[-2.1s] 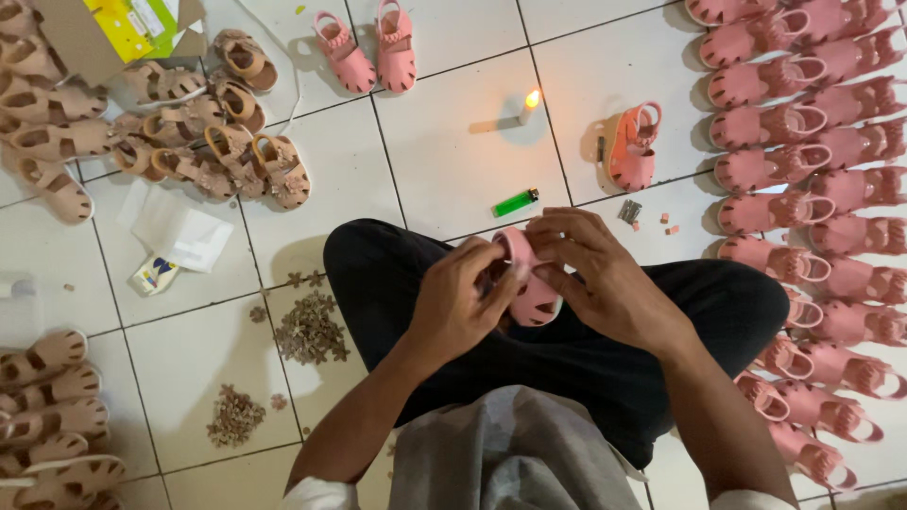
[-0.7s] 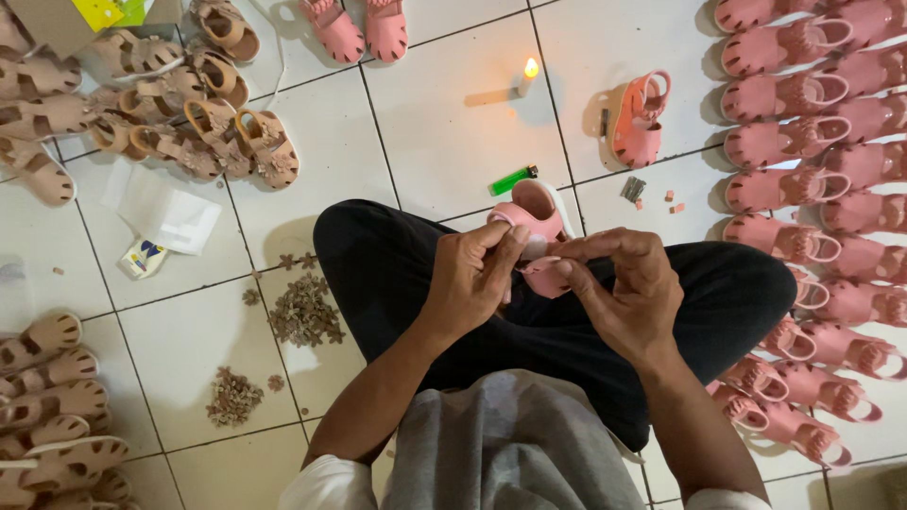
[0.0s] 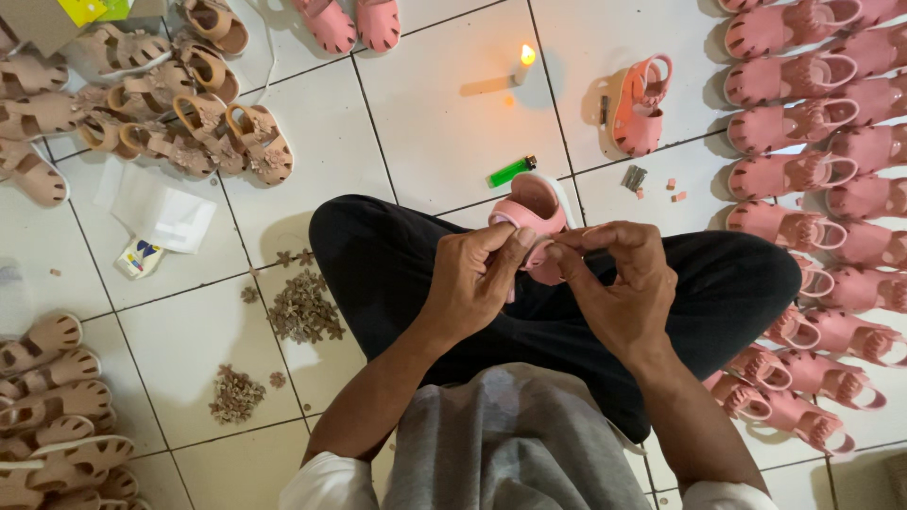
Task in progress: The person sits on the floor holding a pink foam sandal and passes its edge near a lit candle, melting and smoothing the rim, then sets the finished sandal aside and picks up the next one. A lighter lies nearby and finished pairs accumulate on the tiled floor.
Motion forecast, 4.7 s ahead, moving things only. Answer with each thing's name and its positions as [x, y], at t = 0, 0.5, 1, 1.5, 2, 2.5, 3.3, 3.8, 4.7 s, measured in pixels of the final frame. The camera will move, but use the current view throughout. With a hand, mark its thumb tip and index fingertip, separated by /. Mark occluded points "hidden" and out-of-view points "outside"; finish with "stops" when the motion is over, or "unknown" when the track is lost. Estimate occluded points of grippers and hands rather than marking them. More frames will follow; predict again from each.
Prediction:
pink foam sandal: [536, 227] [551, 254] [545, 250] [536, 239] [494, 233] [480, 232] [292, 56] stops
pink foam sandal: [639, 108] [639, 108] [639, 108] [639, 108] [639, 108] [639, 108] [639, 108] [641, 108] [588, 172]
left hand: [532, 233]/[523, 266] [519, 252]/[519, 270] [531, 257]/[529, 266] [471, 217]/[482, 202] [464, 207]/[507, 201] [463, 187]/[494, 204] [316, 55]/[288, 38] [373, 96]/[362, 80] [566, 192]/[569, 175]
right hand: [555, 248]/[595, 236] [598, 249]/[580, 202] [581, 250]/[561, 206] [578, 230]/[556, 216] [544, 230]/[543, 209] [492, 257]/[499, 219] [655, 190]/[673, 166] [618, 143]/[638, 104] [591, 205]/[591, 182]

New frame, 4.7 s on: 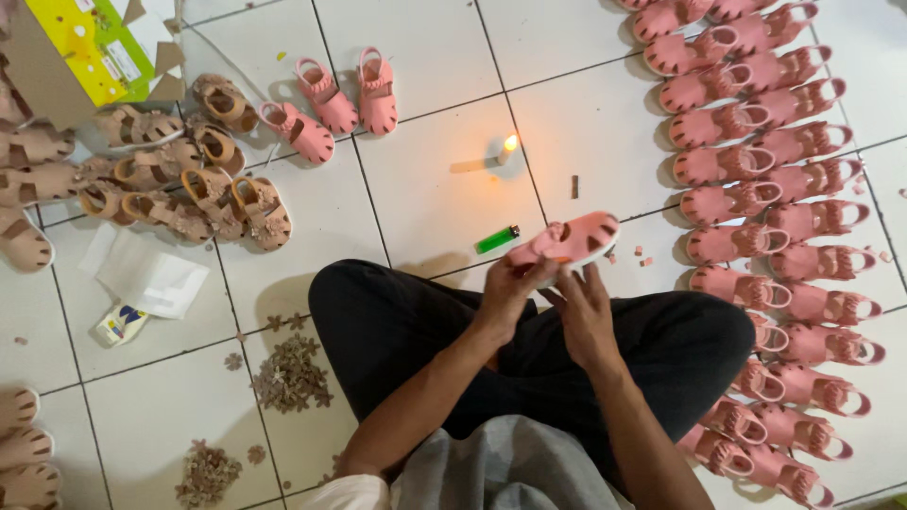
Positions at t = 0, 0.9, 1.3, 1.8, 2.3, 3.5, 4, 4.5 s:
pink foam sandal: [567, 244] [546, 104] [553, 107] [544, 109] [539, 118] [527, 121] [527, 126] [517, 218]
left hand: [547, 261]/[549, 246] [481, 174]/[483, 150] [494, 175]/[498, 149] [497, 178]/[501, 151] [497, 180]/[501, 154] [486, 183]/[483, 170] [483, 184]/[481, 162] [480, 208]/[514, 194]
right hand: [570, 273]/[569, 251] [563, 116]/[582, 100] [576, 115]/[585, 102] [568, 115]/[578, 103] [560, 124]/[578, 111] [567, 105]/[551, 140] [566, 111]/[555, 138] [540, 232]/[541, 210]

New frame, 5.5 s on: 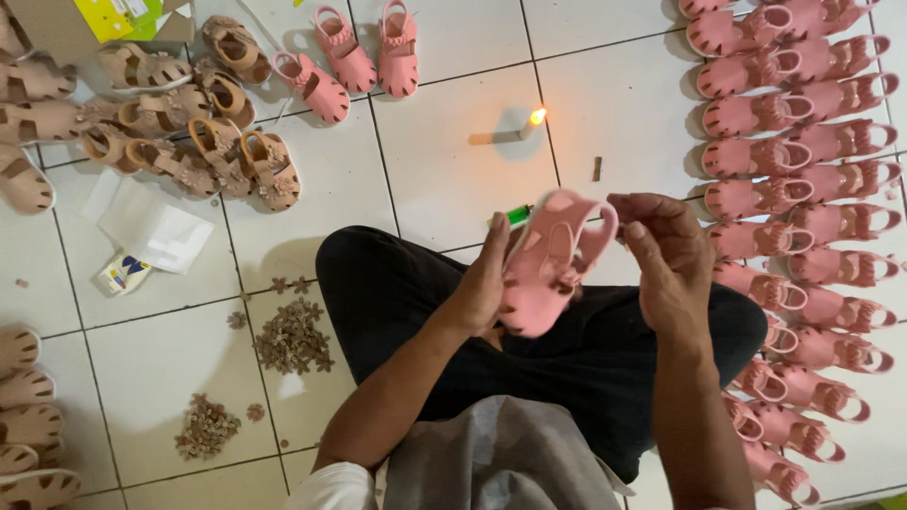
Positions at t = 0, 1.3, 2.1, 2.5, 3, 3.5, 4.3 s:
pink foam sandal: [550, 264] [510, 356] [535, 263] [548, 253] [548, 254] [532, 271] [515, 289]
left hand: [498, 214]/[566, 223] [514, 257]/[560, 328] [524, 263]/[516, 211] [537, 269]/[514, 209] [540, 280]/[516, 214] [516, 259]/[528, 226] [486, 240]/[532, 248]
right hand: [632, 224]/[633, 199] [580, 340]/[564, 305] [583, 259]/[574, 248] [558, 258]/[549, 258] [558, 270]/[546, 261] [550, 282]/[545, 276] [589, 274]/[582, 261]

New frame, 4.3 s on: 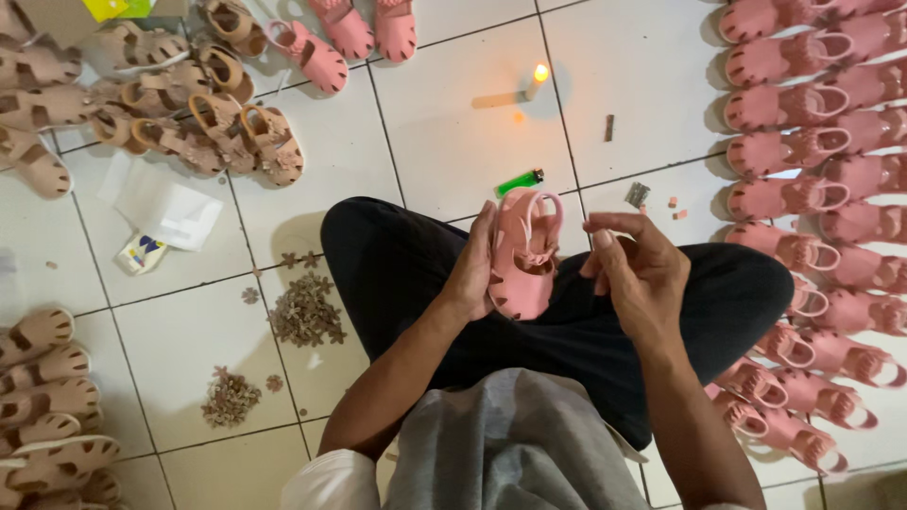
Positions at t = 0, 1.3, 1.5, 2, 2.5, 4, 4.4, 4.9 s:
pink foam sandal: [524, 255] [437, 147] [356, 48] [357, 66] stops
pink foam sandal: [796, 438] [796, 438] [796, 438] [796, 438] [796, 438] [554, 189] [535, 202] [552, 210]
pink foam sandal: [823, 401] [823, 401] [823, 401] [823, 401] [823, 401] [626, 168] [621, 152] [621, 152]
left hand: [491, 204]/[541, 211] [397, 103]/[429, 100] [372, 65]/[362, 60] [402, 106]/[386, 87] [597, 236]/[605, 215] [524, 147]/[571, 159] [508, 164]/[554, 163] [519, 186]/[536, 174]
right hand: [598, 234]/[591, 222] [592, 232]/[598, 206] [665, 246]/[673, 220] outside [746, 451]/[764, 453] [644, 172]/[669, 113] [622, 190]/[625, 173] [600, 229]/[565, 228]

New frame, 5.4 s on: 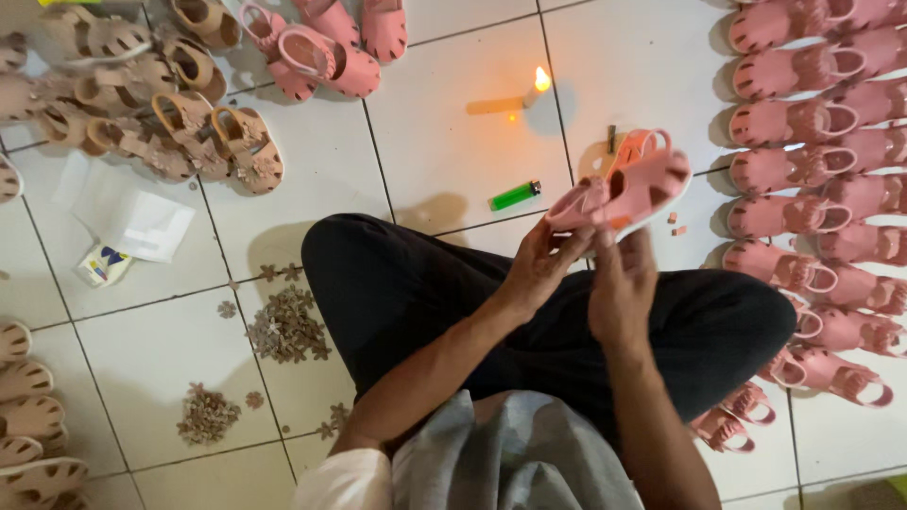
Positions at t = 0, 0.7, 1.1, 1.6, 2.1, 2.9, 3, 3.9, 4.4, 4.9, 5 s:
pink foam sandal: [621, 195] [603, 41] [595, 60] [606, 50] [589, 103] [572, 59] [585, 68] [588, 96] [559, 211] [558, 241] [557, 255]
left hand: [581, 238]/[580, 210] [506, 72]/[514, 52] [511, 82]/[521, 58] [502, 85]/[511, 61] [500, 88]/[503, 51] [548, 159]/[569, 174] [542, 158]/[564, 175] [530, 158]/[553, 167] [527, 198]/[549, 188] [532, 237]/[554, 196] [520, 228]/[566, 214]
right hand: [606, 229]/[613, 201] [605, 36]/[631, 23] [587, 56]/[617, 34] [582, 58]/[618, 30] [601, 88]/[605, 77] [590, 31]/[591, 52] [596, 33]/[604, 53] [613, 66]/[604, 93] [610, 207]/[602, 200] [690, 207]/[681, 196] [663, 217]/[657, 199]

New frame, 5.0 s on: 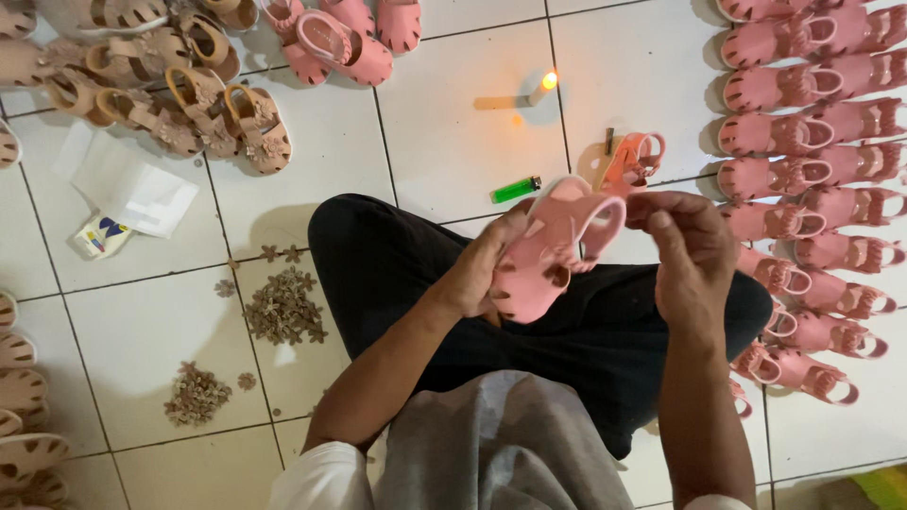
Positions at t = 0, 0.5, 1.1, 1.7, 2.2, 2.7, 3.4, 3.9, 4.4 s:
pink foam sandal: [551, 252] [535, 303] [525, 348] [522, 355] [548, 258] [538, 250] [541, 260] [527, 253] [370, 123]
left hand: [525, 213]/[566, 204] [495, 203]/[593, 253] [531, 250]/[579, 304] [540, 260]/[577, 330] [542, 257]/[539, 199] [529, 249]/[518, 193] [527, 257]/[512, 207] [501, 232]/[513, 218] [336, 103]/[357, 98]
right hand: [658, 209]/[653, 193] [571, 293]/[557, 226] [587, 334]/[567, 293] [578, 344]/[567, 316] [614, 256]/[619, 245] [565, 251]/[574, 233] [547, 273]/[564, 258] [557, 255]/[562, 243] [629, 217]/[634, 206]

